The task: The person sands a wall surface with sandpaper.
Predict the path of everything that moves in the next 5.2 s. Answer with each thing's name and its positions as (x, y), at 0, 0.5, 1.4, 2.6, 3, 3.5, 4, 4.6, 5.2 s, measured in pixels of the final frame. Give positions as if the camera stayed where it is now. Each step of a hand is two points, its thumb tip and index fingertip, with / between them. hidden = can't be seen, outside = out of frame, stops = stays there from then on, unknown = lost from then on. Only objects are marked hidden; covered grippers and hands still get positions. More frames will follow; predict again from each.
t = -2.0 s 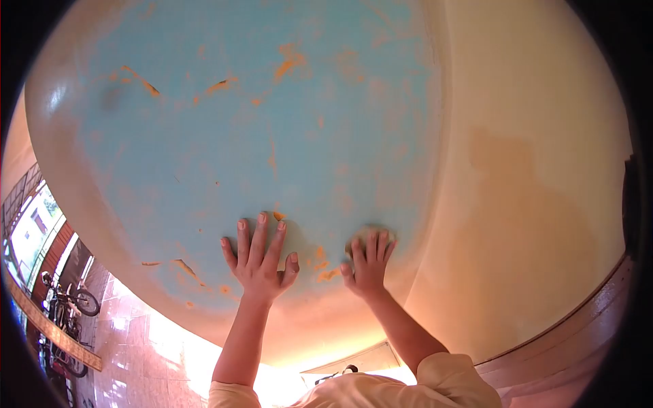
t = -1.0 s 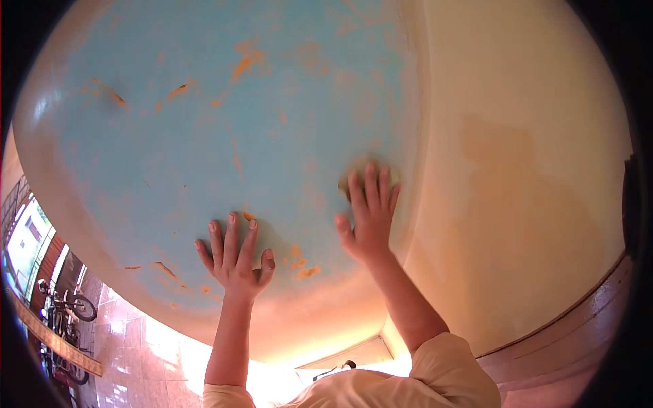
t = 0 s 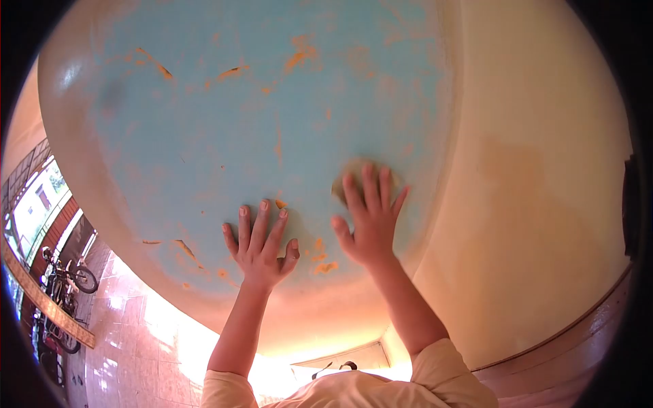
folded piece of sandpaper: (363, 183) (356, 233) (393, 86) (398, 162) (389, 203) (399, 77) (408, 152) (412, 211) (400, 245)
left hand: (290, 238)/(281, 211) (289, 240)/(284, 213) (300, 113)/(305, 67) (306, 117)/(310, 71) (305, 115)/(311, 70) unknown
right hand: (330, 218)/(345, 182) (328, 258)/(337, 230) (358, 124)/(374, 83) (363, 185)/(382, 151) (354, 223)/(370, 195) (359, 112)/(380, 69) (375, 174)/(391, 140) (380, 229)/(400, 202) (372, 261)/(389, 239)

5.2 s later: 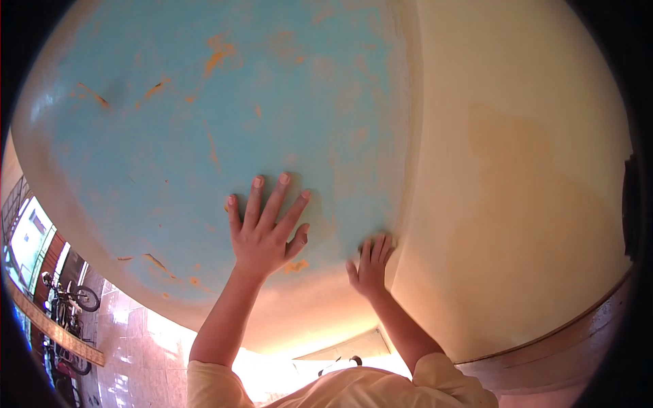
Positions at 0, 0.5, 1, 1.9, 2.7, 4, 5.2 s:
folded piece of sandpaper: (375, 244) (371, 249) (366, 233) (346, 216) (342, 278) (295, 242) (249, 266)
left hand: (302, 221)/(304, 195) (294, 259)/(294, 239) (286, 281)/(282, 263) (265, 291)/(248, 274) unknown
right hand: (346, 262)/(363, 238) (343, 267)/(355, 245) (336, 254)/(348, 229) (314, 248)/(328, 214) (316, 300)/(328, 277) (273, 277)/(279, 243) (233, 298)/(233, 270)

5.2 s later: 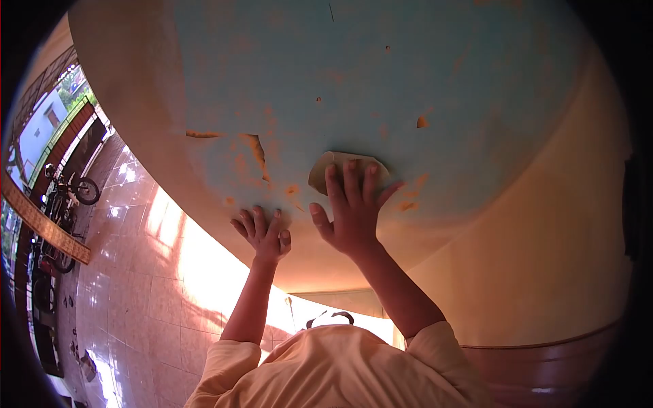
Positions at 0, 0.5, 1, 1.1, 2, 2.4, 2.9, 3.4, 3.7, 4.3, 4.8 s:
folded piece of sandpaper: (347, 173) (341, 198) (343, 120) (401, 56) (376, 12) (356, 66) (421, 18) (455, 30) outside outside hidden
left hand: (286, 231)/(275, 207) (287, 238)/(271, 206) (269, 25)/outside outside unknown
right hand: (312, 205)/(326, 173) (321, 222)/(320, 194) (340, 166)/(324, 125) (384, 106)/(376, 57) (375, 73)/(363, 16) (360, 125)/(341, 79) (404, 84)/(403, 29) (437, 76)/(446, 24) (489, 4)/outside (432, 20)/outside unknown

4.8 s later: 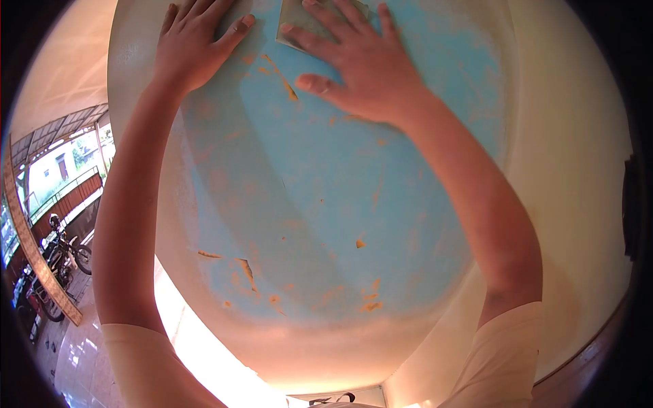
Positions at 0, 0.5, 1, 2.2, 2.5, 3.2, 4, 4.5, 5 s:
folded piece of sandpaper: (316, 22) (367, 18) (470, 35) hidden hidden hidden (175, 21) hidden hidden
right hand: (304, 83)/(291, 25) (357, 63)/(353, 15) (467, 43)/(474, 28) (428, 39)/(428, 15) (428, 33)/(428, 6) outside (358, 17)/outside (429, 20)/outside (448, 44)/(458, 17)

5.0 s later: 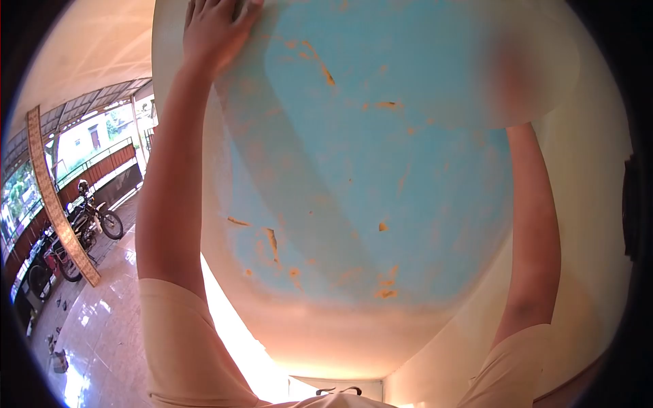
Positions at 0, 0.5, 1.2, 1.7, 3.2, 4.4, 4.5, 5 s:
folded piece of sandpaper: hidden hidden hidden (216, 150) hidden outside outside (420, 27)
left hand: outside (272, 7)/outside (248, 23)/outside (260, 189)/(242, 140) (286, 23)/outside outside outside (419, 64)/(434, 46)
right hand: (482, 48)/(492, 22) (345, 25)/outside (354, 27)/outside (332, 75)/(333, 25) (375, 42)/outside (473, 50)/(481, 19) (479, 55)/(490, 26) (481, 54)/(485, 26)

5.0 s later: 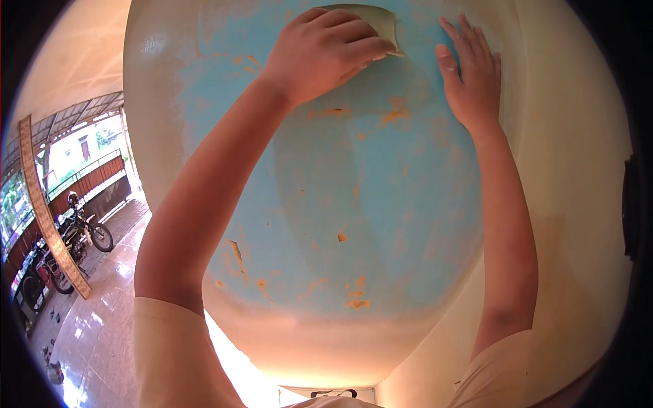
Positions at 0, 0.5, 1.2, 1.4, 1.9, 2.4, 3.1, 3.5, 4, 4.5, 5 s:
folded piece of sandpaper: (365, 29) (374, 11) outside outside (464, 5) (466, 12) outside outside (196, 36) (199, 38) (202, 40)
left hand: (367, 67)/(382, 46) (287, 43)/(310, 17) (233, 12)/outside (234, 9)/outside (286, 32)/outside (292, 51)/(292, 2) (204, 30)/outside (188, 11)/outside (165, 25)/(164, 1) (158, 35)/(154, 12) (158, 96)/(151, 65)
right hand: (437, 49)/(442, 19) (360, 52)/(357, 3) outside (395, 0)/outside (437, 5)/outside (445, 23)/outside outside (245, 28)/outside (191, 65)/(190, 17) (178, 31)/outside (180, 52)/(183, 9)

